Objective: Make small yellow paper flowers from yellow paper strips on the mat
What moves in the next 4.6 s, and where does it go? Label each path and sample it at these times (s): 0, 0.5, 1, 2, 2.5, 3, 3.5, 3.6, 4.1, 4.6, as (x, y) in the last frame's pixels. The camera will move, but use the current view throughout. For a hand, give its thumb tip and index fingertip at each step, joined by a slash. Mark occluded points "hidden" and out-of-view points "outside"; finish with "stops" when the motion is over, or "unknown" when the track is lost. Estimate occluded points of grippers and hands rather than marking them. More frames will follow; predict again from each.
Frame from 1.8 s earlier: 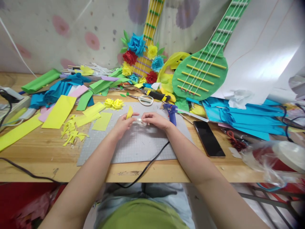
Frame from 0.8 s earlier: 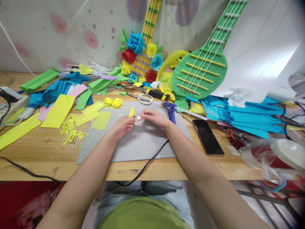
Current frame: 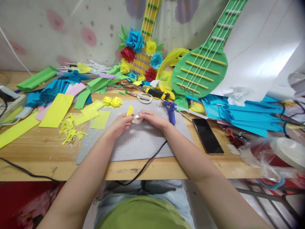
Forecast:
left hand: (136, 119)/(134, 119) (137, 117)/(133, 119) (135, 111)/(132, 117) (132, 116)/(132, 118) (131, 114)/(131, 117) (133, 117)/(133, 117) (133, 117)/(132, 118) (132, 117)/(132, 119) (132, 115)/(133, 115) (133, 115)/(132, 115)
right hand: (138, 115)/(137, 120) (138, 113)/(137, 120) (137, 115)/(135, 120) (134, 120)/(139, 119) (134, 120)/(140, 119) (135, 121)/(140, 120) (135, 122)/(140, 120) (135, 122)/(140, 121) (135, 117)/(143, 119) (135, 115)/(136, 115)

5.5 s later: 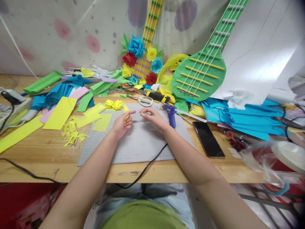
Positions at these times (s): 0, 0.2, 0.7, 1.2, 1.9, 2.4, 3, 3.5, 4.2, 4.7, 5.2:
folded yellow paper piece: (126, 113) (130, 116) (133, 117) (137, 120) (136, 118) (137, 119) (133, 117) (134, 117) stops
left hand: (131, 111)/(136, 112) (132, 112)/(138, 112) (131, 109)/(140, 118) (136, 116)/(142, 121) (139, 119)/(142, 121) (139, 117)/(138, 119) (136, 116)/(132, 117) (137, 116)/(133, 117) (137, 117)/(134, 118) (138, 117)/(134, 118) (139, 117)/(136, 119)
right hand: (141, 115)/(142, 115) (138, 119)/(139, 119) (140, 114)/(145, 108) (140, 115)/(147, 108) (140, 113)/(147, 107) (140, 115)/(147, 107) (138, 119)/(139, 121) (137, 117)/(139, 119) (137, 117)/(139, 119) (136, 118)/(140, 119) (138, 116)/(139, 121)

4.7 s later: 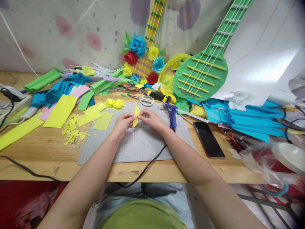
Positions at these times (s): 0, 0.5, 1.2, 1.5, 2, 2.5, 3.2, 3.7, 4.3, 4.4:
left hand: (139, 117)/(135, 117) (140, 116)/(137, 118) (139, 116)/(136, 117) (136, 115)/(132, 116) (132, 114)/(129, 115) (139, 116)/(133, 117) stops

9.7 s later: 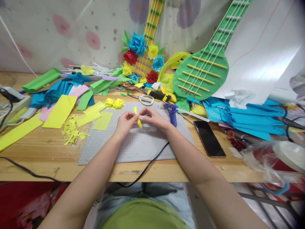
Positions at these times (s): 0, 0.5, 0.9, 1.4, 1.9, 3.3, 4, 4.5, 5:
folded yellow paper piece: (138, 118) (135, 116) (134, 116) (136, 117) (137, 117) (130, 115) stops
small clear tape roll: hidden hidden hidden (145, 115) hidden (132, 119) (139, 115) (143, 114) (143, 114)
left hand: (139, 114)/(136, 116) (137, 114)/(134, 116) (137, 114)/(134, 115) (139, 115)/(135, 114) (138, 114)/(133, 112) (130, 114)/(129, 114) (133, 113)/(133, 114) (130, 112)/(132, 114) (135, 112)/(134, 114)
right hand: (140, 119)/(140, 115) (139, 118)/(140, 116) (141, 115)/(144, 116) (141, 117)/(142, 115) (141, 118)/(141, 117) (137, 122)/(133, 120) (139, 115)/(140, 114) (144, 114)/(142, 113) (144, 114)/(143, 113)

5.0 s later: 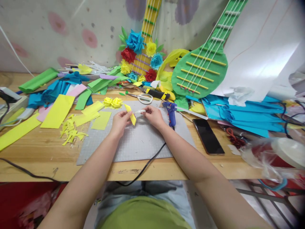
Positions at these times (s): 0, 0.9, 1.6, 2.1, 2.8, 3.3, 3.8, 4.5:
folded yellow paper piece: (131, 114) (129, 112) (128, 107) (124, 107) (130, 108) (137, 113) (139, 111) (138, 110)
small clear tape roll: (142, 113) (138, 120) (133, 117) (129, 117) (128, 118) hidden hidden (142, 119)
white-handled scissors: (141, 98) (141, 98) (139, 97) (141, 105) (144, 108) (145, 104) (152, 102) (154, 102)
left hand: (133, 111)/(132, 113) (130, 111)/(129, 112) (128, 110)/(127, 111) (124, 108)/(121, 107) (130, 108)/(128, 108) (140, 116)/(134, 108) (144, 115)/(133, 105) (143, 115)/(134, 107)
right hand: (142, 113)/(142, 112) (147, 113)/(139, 107) (141, 101)/(142, 99) (142, 111)/(147, 108) (138, 116)/(143, 112) (136, 114)/(142, 107) (141, 106)/(146, 106) (142, 108)/(149, 107)

